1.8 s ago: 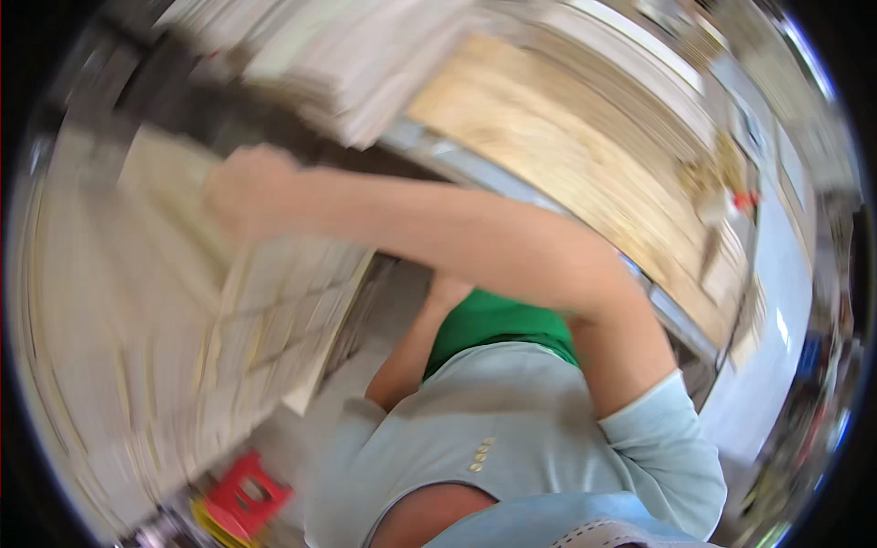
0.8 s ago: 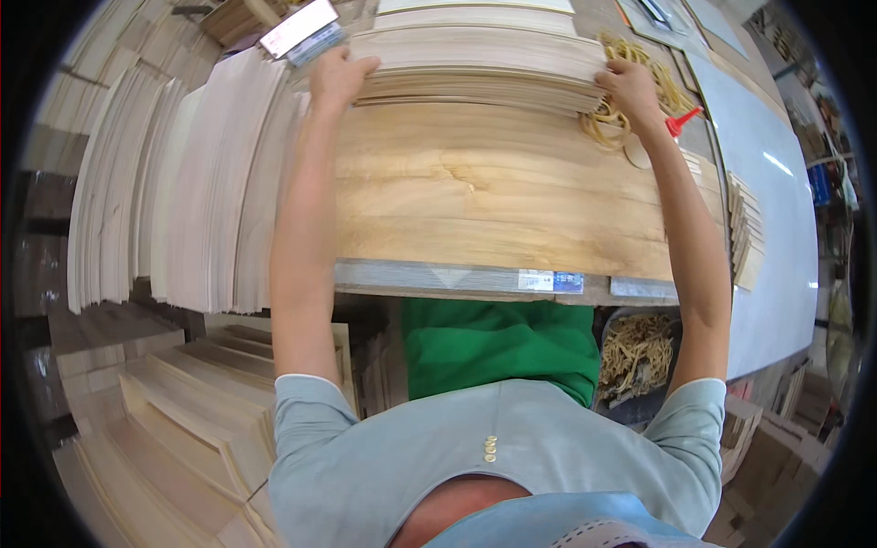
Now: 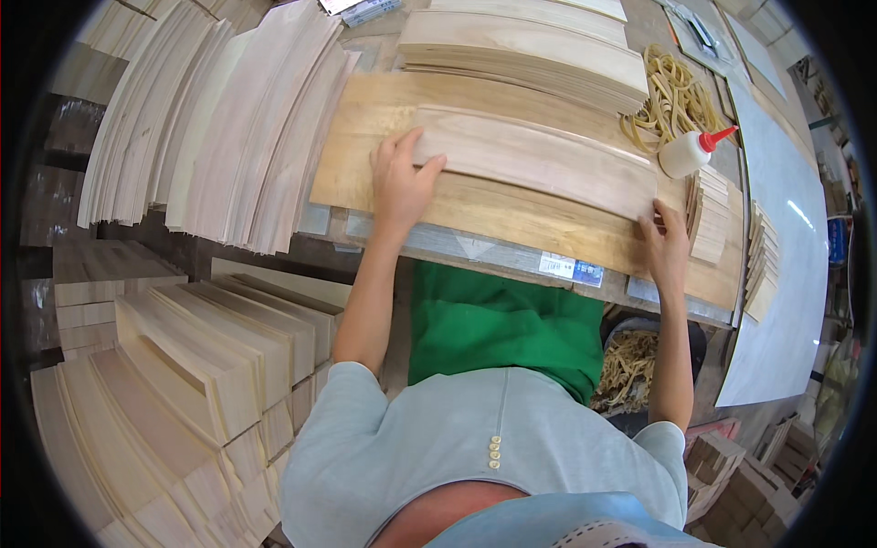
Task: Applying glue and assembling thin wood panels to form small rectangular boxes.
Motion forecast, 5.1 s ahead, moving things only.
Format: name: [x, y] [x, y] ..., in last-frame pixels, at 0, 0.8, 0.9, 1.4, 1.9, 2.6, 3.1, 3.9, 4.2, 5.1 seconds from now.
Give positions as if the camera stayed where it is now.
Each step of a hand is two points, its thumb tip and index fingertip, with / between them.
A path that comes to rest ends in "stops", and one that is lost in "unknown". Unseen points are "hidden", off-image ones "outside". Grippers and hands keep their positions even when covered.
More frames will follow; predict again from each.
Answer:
white glue bottle with red nozzle: [685, 153] [685, 153] [685, 153] [685, 153] [685, 153] [701, 153] [584, 186] [585, 80] [510, 52] [493, 60]
pinkish grooved wood panel: [534, 158] [521, 214] [527, 205] [531, 205] [531, 209] [496, 192] stops
left hand: [442, 164]/[416, 133] [406, 229]/[398, 189] [409, 224]/[401, 180] [422, 215]/[416, 141] [418, 211]/[417, 137] [487, 207]/[487, 153] [589, 190]/[581, 167] [486, 226]/[497, 153] unknown
right hand: [646, 221]/[658, 202] [629, 277]/[640, 248] [634, 268]/[645, 238] [616, 259]/[647, 203] [681, 164]/[716, 148] [688, 155]/[713, 132] [588, 228]/[606, 162] [596, 85]/[590, 65] [501, 54]/[512, 36] [481, 61]/[506, 42]

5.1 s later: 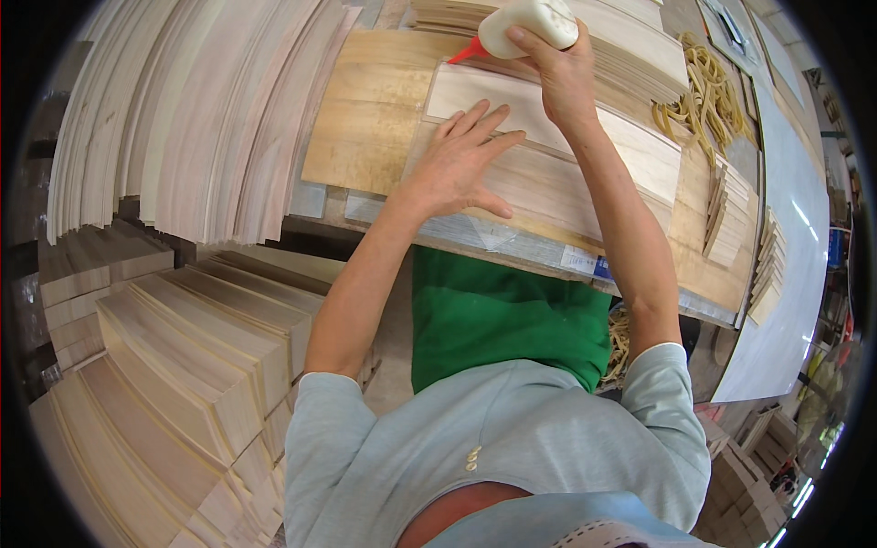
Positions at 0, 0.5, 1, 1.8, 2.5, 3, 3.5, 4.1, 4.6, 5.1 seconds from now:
white glue bottle with red nozzle: [523, 27] [603, 57] [703, 128] [753, 189] [508, 75] [520, 83] [646, 144] [734, 211] [754, 235] [736, 199]
left hand: [505, 215]/[523, 135] [500, 214]/[520, 134] [494, 210]/[514, 134] [451, 178]/[464, 86] [430, 174]/[430, 84] [431, 172]/[431, 84] [424, 172]/[432, 87] [411, 172]/[434, 87] [493, 197]/[540, 117] [517, 221]/[563, 141]
right hand: [515, 29]/[542, 11] [594, 59]/[617, 43] [698, 129]/[715, 114] [759, 193]/[758, 169] [498, 83]/[524, 54] [507, 90]/[533, 61] [642, 152]/[660, 125] [732, 215]/[744, 196] [756, 241]/[759, 223] [739, 197]/[743, 194]

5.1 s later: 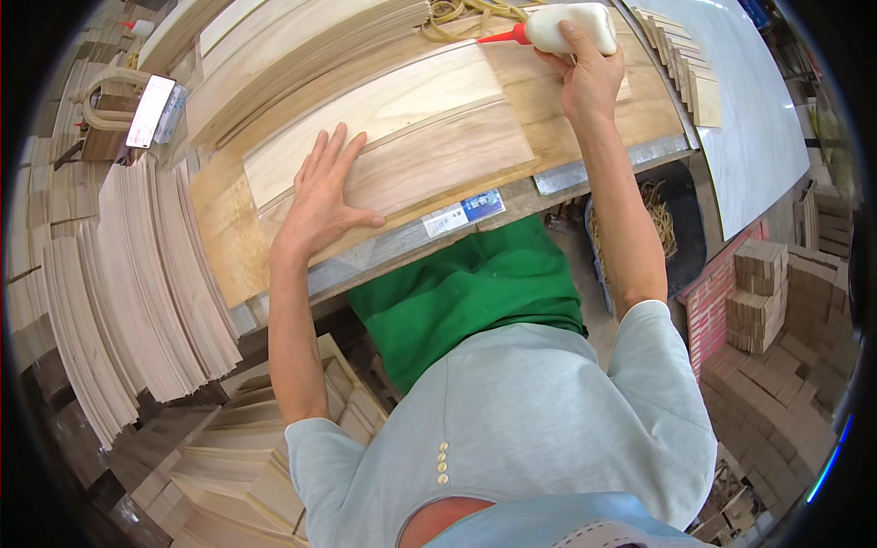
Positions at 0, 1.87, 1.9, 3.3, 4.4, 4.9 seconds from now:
white glue bottle with red nozzle: [566, 29] [610, 107] [612, 110] [246, 128] [223, 169] [220, 141]
left hand: [379, 228]/[362, 136] [377, 223]/[361, 135] [377, 223]/[361, 135] [411, 203]/[377, 132] [412, 201]/[381, 128] [412, 205]/[384, 129]
right hand: [567, 25]/[576, 18] [617, 106]/[619, 89] [618, 109]/[620, 92] [233, 135]/[232, 116] [208, 191]/[197, 156] [198, 159]/[191, 121]

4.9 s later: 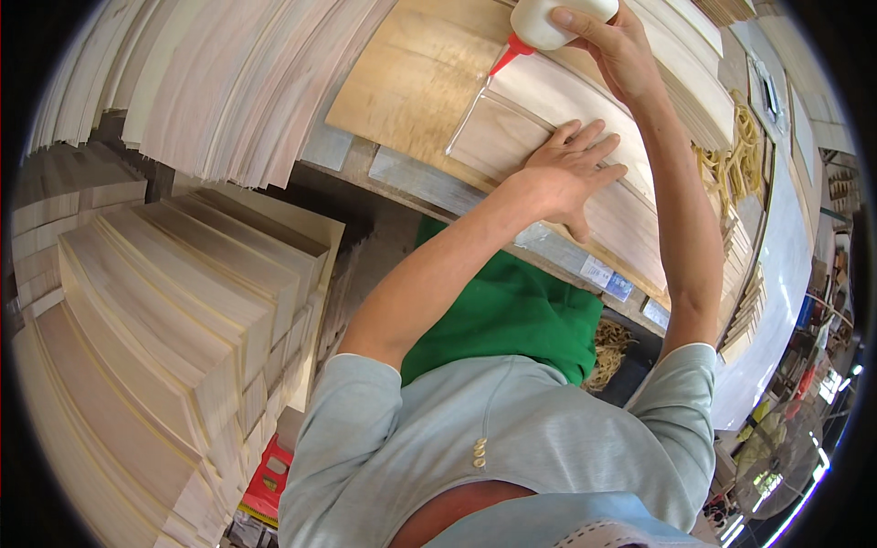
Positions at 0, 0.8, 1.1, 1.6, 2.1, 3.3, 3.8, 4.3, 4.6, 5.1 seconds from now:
white glue bottle with red nozzle: [558, 16] [583, 2] [659, 40] [754, 214] [739, 202] [721, 205] [732, 218] stops
thin wood sheet: hidden hidden hidden hidden hidden outside outside [650, 213] [642, 181] [629, 172]
right hand: [557, 7]/outside outside [676, 29]/[678, 10] [749, 201]/[760, 180] [708, 181]/[712, 170] [712, 206]/[739, 198] [734, 235]/[763, 232] [697, 262]/[703, 251] [698, 236]/[700, 228] [692, 233]/[697, 222]

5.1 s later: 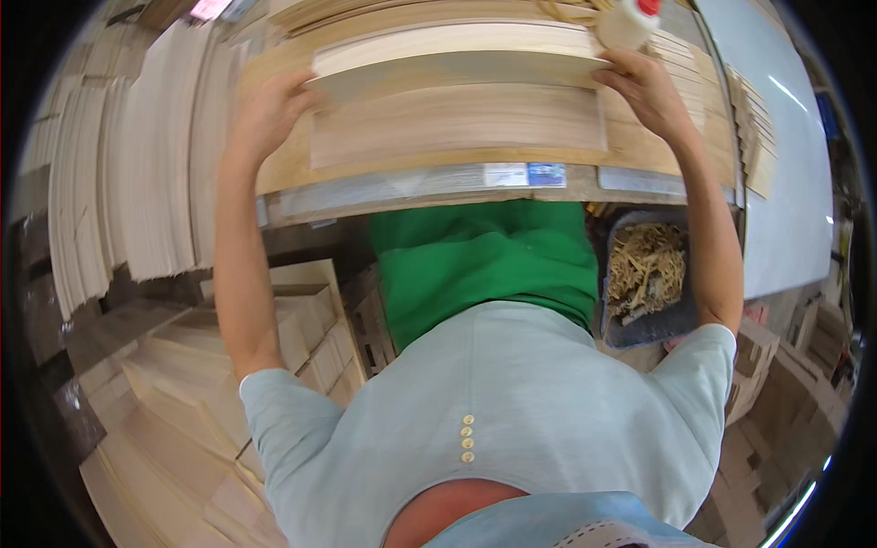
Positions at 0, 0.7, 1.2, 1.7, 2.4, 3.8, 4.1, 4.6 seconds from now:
thin wood sheet: [458, 70] [458, 71] [473, 70] [474, 68] [476, 67] [453, 66] stops
small wood end piece: [685, 116] [685, 116] [685, 116] [675, 116] [628, 111] [634, 106] [634, 106] [623, 105]
small wood end piece: hidden hidden hidden hidden [684, 105] [716, 116] [502, 121] [290, 131]
left hand: [315, 92]/[316, 79] [325, 93]/[324, 73] [413, 68]/[417, 55] [415, 66]/[417, 52] [416, 68]/[418, 55] [576, 185]/[583, 105] [505, 153]/[477, 87] [292, 150]/[286, 144]
right hand: [601, 74]/[602, 61] [598, 74]/[600, 63] [686, 105]/[722, 100] [683, 137]/[690, 122] [624, 132]/[642, 110] [679, 144]/[709, 98] [582, 172]/[610, 85] [638, 123]/[652, 91]

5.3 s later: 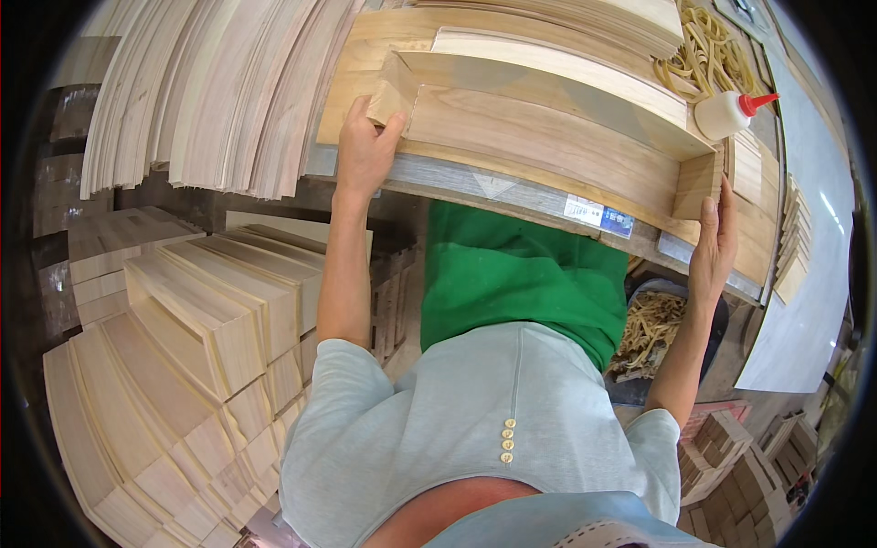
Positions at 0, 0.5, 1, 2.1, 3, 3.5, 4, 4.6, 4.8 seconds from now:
pale grooved wood panel: [567, 66] [567, 66] [567, 66] [583, 68] [607, 49] [585, 174] [569, 203] [583, 189] [579, 96]
thin wood sheet: [562, 92] [562, 92] [551, 90] [577, 101] stops
left hand: [402, 114]/[391, 101] [403, 117]/[391, 103] [404, 117]/[391, 104] [534, 64]/[530, 35] [576, 63]/[576, 23] [475, 211]/[553, 116] [438, 254]/[502, 150] [443, 250]/[493, 141] [460, 237]/[483, 120]
right hand: [710, 199]/[722, 175] [593, 90]/[594, 51] [533, 80]/[511, 63] [644, 237]/[649, 216] [643, 245]/[647, 100] [685, 249]/[706, 150] [697, 144]/[684, 108] [732, 160]/[726, 133] [796, 210]/[800, 166]

